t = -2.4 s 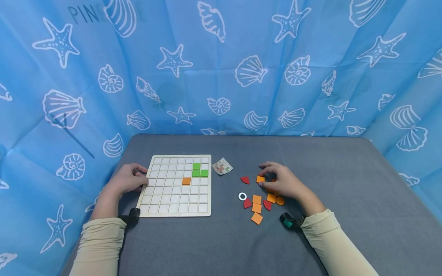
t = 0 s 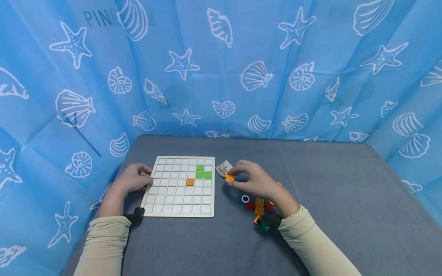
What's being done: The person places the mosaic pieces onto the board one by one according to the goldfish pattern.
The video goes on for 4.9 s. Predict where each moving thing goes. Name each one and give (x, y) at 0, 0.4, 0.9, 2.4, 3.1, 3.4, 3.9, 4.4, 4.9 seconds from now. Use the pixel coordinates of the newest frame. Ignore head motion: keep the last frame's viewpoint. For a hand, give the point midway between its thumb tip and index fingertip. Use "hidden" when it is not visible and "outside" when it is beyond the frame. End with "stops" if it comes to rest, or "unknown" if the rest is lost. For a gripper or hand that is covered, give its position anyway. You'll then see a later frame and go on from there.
orange square tile: (229, 178) (210, 180) (193, 186) (188, 189) stops
right hand: (232, 180) (213, 181) (196, 188) (190, 192) (200, 186) (212, 186) (219, 189) (229, 193) (244, 195)

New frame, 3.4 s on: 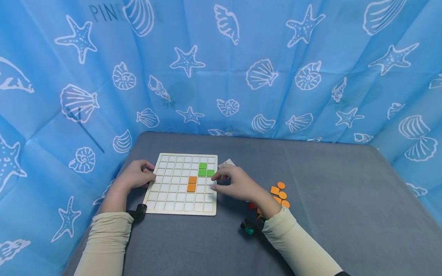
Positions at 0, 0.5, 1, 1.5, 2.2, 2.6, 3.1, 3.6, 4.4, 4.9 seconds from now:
orange square tile: (262, 201) (262, 201) (262, 201) (262, 201) (262, 201) (261, 200) (261, 200) (260, 197) (219, 190) (192, 190)
right hand: (215, 185) (222, 188) (232, 192) (247, 194) (267, 197) (266, 198) (265, 201) (265, 199) (224, 193) (198, 193)

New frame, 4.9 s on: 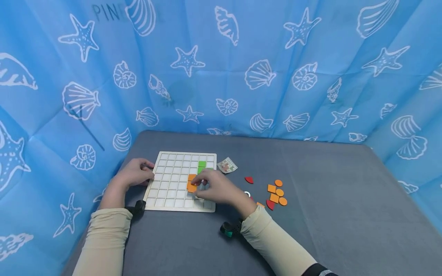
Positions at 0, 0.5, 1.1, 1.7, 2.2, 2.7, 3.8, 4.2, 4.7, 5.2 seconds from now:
red quarter-circle tile: (249, 180) (249, 180) (249, 180) (249, 180) (249, 180) (249, 180) (245, 178) (221, 182) (200, 193) (198, 194)
right hand: (197, 190) (194, 193) (193, 196) (194, 194) (224, 180) (257, 180) (248, 179) (223, 183) (202, 194) (200, 196)

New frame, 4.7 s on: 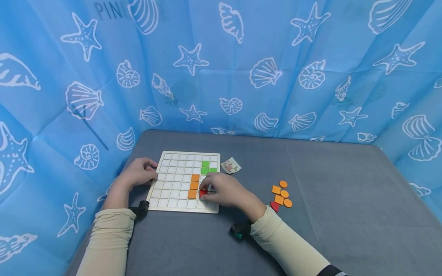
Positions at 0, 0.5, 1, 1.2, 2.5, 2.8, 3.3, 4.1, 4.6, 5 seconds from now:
right hand: (205, 195) (203, 197) (195, 196) (193, 196) (260, 182) (277, 186) (277, 191) (276, 188) stops

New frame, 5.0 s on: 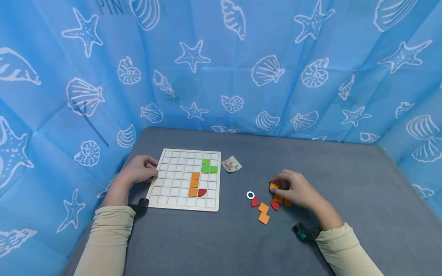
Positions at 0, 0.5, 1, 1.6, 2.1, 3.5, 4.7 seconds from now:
orange square tile: (274, 186) (259, 178) (217, 173) (191, 172) (188, 173) stops
right hand: (275, 187) (260, 181) (218, 174) (192, 174) (188, 175) (188, 177) (250, 172)

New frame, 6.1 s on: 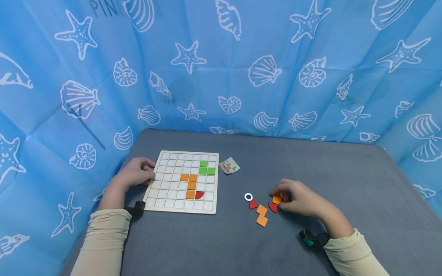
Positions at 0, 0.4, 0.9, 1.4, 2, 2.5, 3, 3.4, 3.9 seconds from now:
orange square tile: (277, 199) (276, 197) (271, 194) (254, 192) (219, 185) (193, 183) (183, 183) stops
right hand: (278, 202) (278, 199) (274, 195) (257, 193) (221, 187) (196, 184) (185, 185) stops

